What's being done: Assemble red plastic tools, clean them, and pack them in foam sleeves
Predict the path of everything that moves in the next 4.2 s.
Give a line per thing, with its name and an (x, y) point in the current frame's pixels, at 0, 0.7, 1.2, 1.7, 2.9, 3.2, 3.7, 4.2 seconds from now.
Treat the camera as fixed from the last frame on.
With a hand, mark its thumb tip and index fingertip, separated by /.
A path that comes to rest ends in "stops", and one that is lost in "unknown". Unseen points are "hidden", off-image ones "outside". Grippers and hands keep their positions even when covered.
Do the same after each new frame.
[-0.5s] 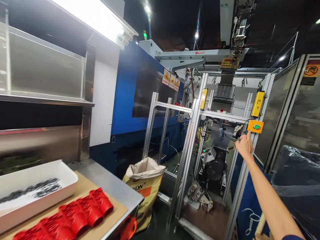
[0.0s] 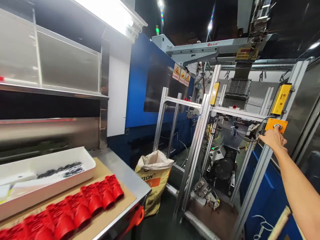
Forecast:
right hand: (259, 133)/(263, 133) outside outside unknown

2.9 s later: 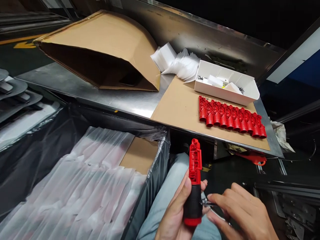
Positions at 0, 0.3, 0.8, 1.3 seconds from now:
small metal clippers: (212, 205) (210, 207) (207, 208) (225, 209)
left hand: (188, 177)/(196, 172) (191, 181)/(197, 176) (193, 183)/(200, 182) (191, 179)/(200, 182)
right hand: (210, 209)/(210, 202) (209, 216)/(210, 208) (207, 219)/(207, 207) (221, 225)/(218, 210)

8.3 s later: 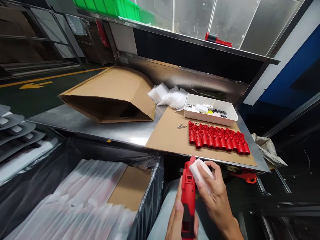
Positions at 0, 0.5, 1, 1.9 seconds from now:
white cleaning sponge: (201, 173) (195, 178) (191, 198) (198, 187)
right hand: (199, 199)/(193, 180) (196, 200)/(185, 187) (195, 205)/(184, 194) (201, 199)/(190, 190)

